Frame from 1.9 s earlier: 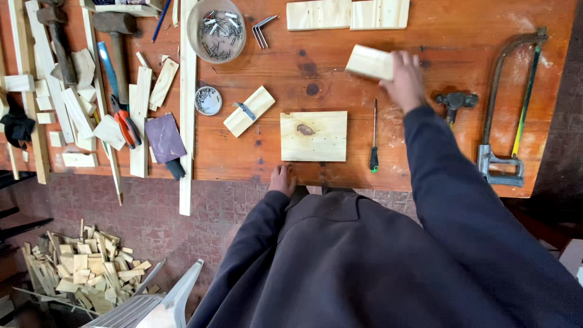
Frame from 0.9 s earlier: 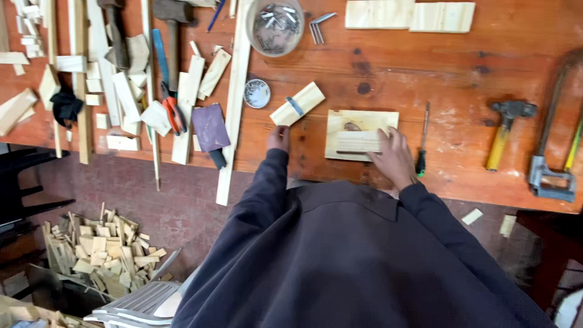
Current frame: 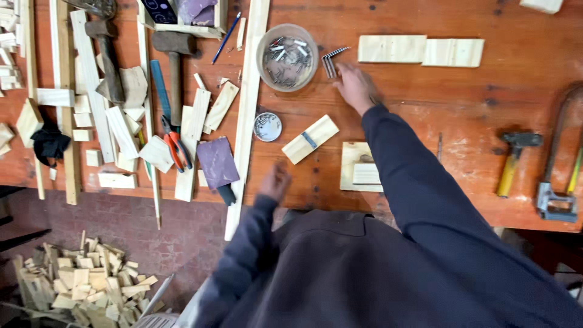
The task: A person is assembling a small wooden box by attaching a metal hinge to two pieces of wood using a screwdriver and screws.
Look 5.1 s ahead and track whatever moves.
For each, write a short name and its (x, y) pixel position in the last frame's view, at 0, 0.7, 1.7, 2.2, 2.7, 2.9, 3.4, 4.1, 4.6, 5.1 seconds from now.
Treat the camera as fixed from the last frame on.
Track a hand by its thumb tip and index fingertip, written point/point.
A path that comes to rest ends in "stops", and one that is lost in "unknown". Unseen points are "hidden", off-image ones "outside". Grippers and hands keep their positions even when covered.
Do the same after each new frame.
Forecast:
small pale wooden block: (367, 174) (365, 168) (375, 162) (376, 166) (380, 174) (380, 175) (379, 174) (377, 173) (376, 174) (378, 167)
metal angle bracket: (331, 58) (369, 164) (395, 158) (401, 175) (382, 174) (379, 175) (381, 176) (385, 176) (386, 177) (394, 170)
left hand: (289, 176)/(286, 170) (354, 170)/(350, 155) (374, 190)/(358, 167) (360, 167)/(383, 147) (370, 188)/(366, 160) (366, 189)/(365, 161) (363, 189)/(365, 163) (365, 187)/(374, 162) (365, 189)/(369, 161) (377, 193)/(359, 155)
right hand: (334, 85)/(335, 66) (368, 173)/(371, 169) (395, 164)/(394, 162) (400, 181)/(399, 178) (381, 183)/(381, 178) (377, 180)/(378, 178) (382, 179)/(383, 184) (385, 180)/(387, 188) (384, 177)/(394, 178) (405, 168)/(407, 170)

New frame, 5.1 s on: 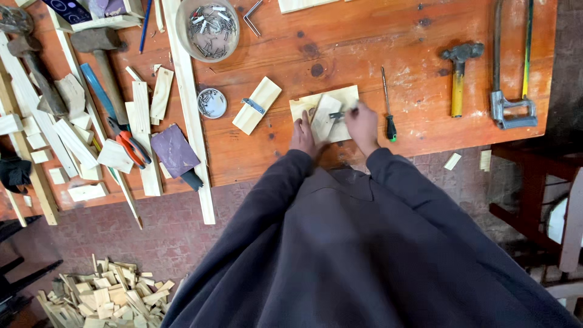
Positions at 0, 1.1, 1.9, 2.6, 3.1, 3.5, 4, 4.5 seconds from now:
left hand: (330, 144)/(303, 111) (321, 141)/(324, 131) (318, 143)/(327, 128) (318, 146)/(325, 128) (317, 148)/(325, 128) (317, 146)/(325, 127) (319, 138)/(325, 126) (323, 134)/(326, 128)
right hand: (347, 111)/(351, 113) (328, 116)/(329, 112) (327, 113)/(328, 110) (327, 114)/(326, 110) (327, 114)/(326, 109) (326, 114)/(326, 109) (325, 114)/(325, 110) (274, 95)/(270, 89)

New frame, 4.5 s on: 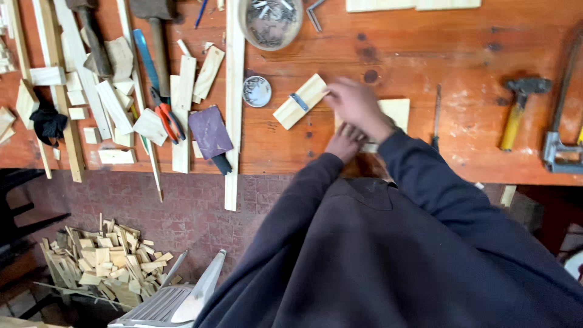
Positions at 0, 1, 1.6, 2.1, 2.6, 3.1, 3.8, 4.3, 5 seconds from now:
small screw: hidden hidden (385, 124) (376, 143) (371, 136) stops
right hand: (327, 97)/(324, 90) (266, 79)/(263, 80) (390, 126)/(390, 121) (379, 143)/(379, 139) (373, 138)/(373, 136) stops

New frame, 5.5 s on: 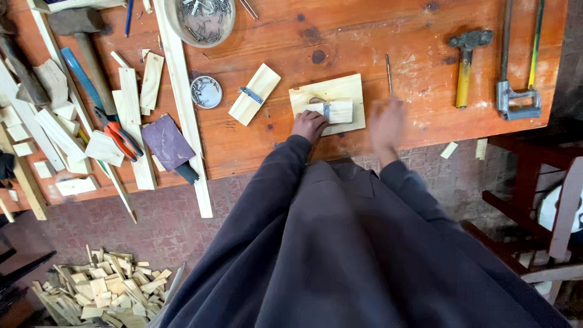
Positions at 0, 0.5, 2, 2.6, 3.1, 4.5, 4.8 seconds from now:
screwdriver with green and black handle: (391, 93) (405, 128) (342, 131) (347, 128) (339, 133) (340, 127) (337, 128)
right hand: (377, 101)/(387, 100) (391, 127)/(398, 126) (349, 144)/(343, 136) (344, 129)/(363, 142) (335, 141)/(347, 141) (337, 131)/(351, 137) (341, 141)/(337, 137)

